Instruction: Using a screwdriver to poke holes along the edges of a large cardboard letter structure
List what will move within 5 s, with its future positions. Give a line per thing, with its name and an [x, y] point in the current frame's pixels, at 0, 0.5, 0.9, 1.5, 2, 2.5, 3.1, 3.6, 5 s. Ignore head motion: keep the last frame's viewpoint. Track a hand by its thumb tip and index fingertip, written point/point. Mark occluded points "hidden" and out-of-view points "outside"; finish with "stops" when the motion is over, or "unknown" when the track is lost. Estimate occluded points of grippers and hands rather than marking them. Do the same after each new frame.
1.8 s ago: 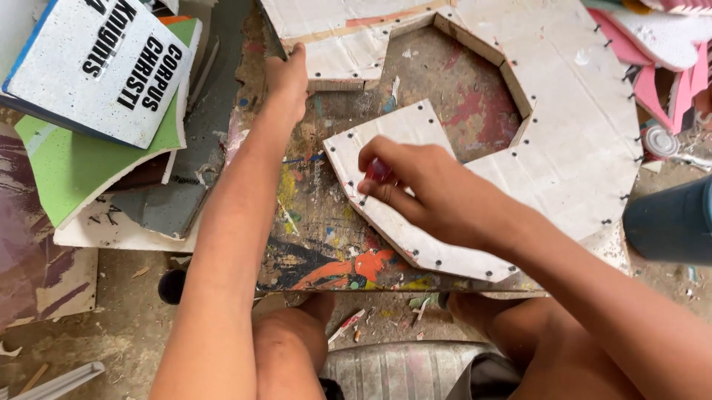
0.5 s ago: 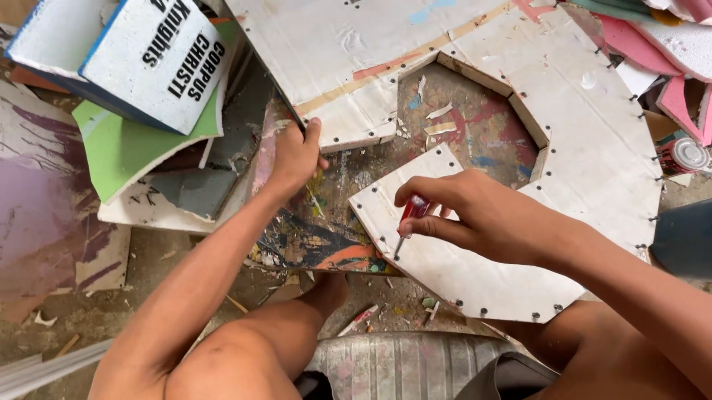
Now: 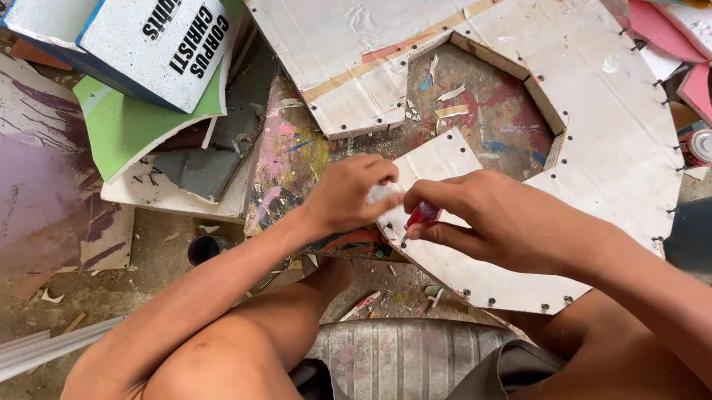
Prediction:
red-handled screwdriver: [421, 218] [425, 224] [430, 238] [426, 218] [429, 217] [433, 224] [433, 226] [428, 222] [433, 232]
left hand: [405, 196]/[386, 190] [398, 205]/[392, 188] [401, 212]/[399, 209] [400, 208]/[408, 208] [425, 227]/[432, 231] [412, 229]/[431, 234] [417, 229]/[430, 229] [418, 181]/[446, 169] [403, 163]/[431, 184]
right hand: [415, 236]/[419, 229] [421, 238]/[421, 232] [436, 254]/[419, 254] [407, 233]/[451, 215] [417, 227]/[465, 220] [419, 240]/[451, 219] [420, 243]/[451, 219] [424, 214]/[417, 228] [471, 186]/[439, 221]

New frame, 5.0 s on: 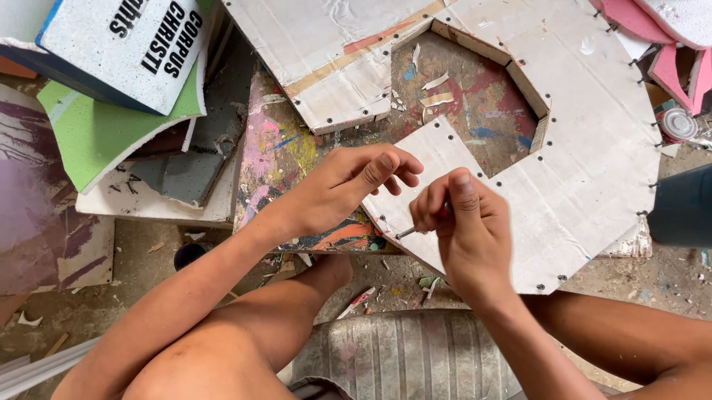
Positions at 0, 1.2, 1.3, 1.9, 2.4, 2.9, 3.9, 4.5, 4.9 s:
red-handled screwdriver: [428, 220] hidden hidden [386, 223] [408, 224] [415, 209] [412, 210] [419, 221] [422, 218]
left hand: [394, 151]/[423, 171] [384, 214]/[388, 222] [394, 227]/[392, 235] [386, 226]/[392, 229] [408, 242]/[413, 228] [391, 226]/[397, 231] [408, 244]/[390, 238] [417, 249]/[438, 227] [421, 239]/[430, 230]
right hand: [464, 170]/[433, 209] [404, 231]/[411, 217] [402, 221]/[412, 218] [419, 246]/[395, 231] [461, 226]/[428, 228] [423, 224]/[412, 231] [420, 246]/[412, 223] [438, 232]/[413, 207] [429, 239]/[427, 211]

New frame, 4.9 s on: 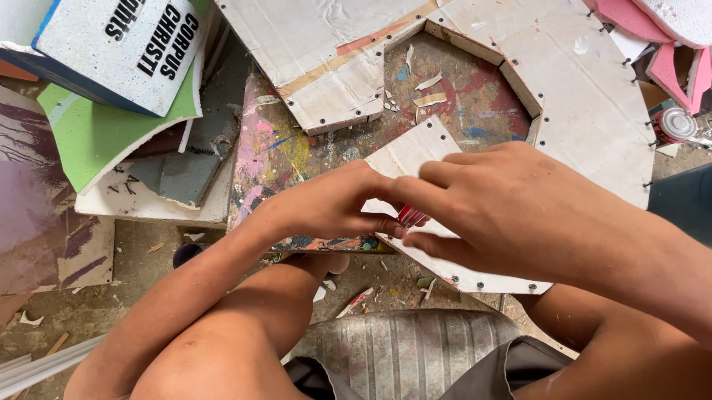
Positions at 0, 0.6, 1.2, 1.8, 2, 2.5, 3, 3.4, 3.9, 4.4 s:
red-handled screwdriver: [411, 214] [412, 199] [413, 201] [407, 210] [415, 201] [417, 207] [408, 200] [407, 221] [413, 212] [403, 216]
left hand: [410, 235]/[419, 226] [406, 229]/[421, 220] [407, 251]/[423, 222] [404, 230]/[398, 211] [408, 239]/[402, 214] [411, 247]/[418, 213] [404, 241]/[400, 221] [416, 260]/[407, 225] [407, 255]/[392, 227] [408, 246]/[395, 222]
right hand: [417, 234]/[415, 207] [429, 224]/[397, 226] [440, 232]/[425, 235] [416, 220]/[424, 205] [440, 225]/[428, 229] [408, 224]/[396, 201] [427, 242]/[378, 223] [453, 230]/[443, 227] [409, 227]/[427, 209] [410, 255]/[405, 209]

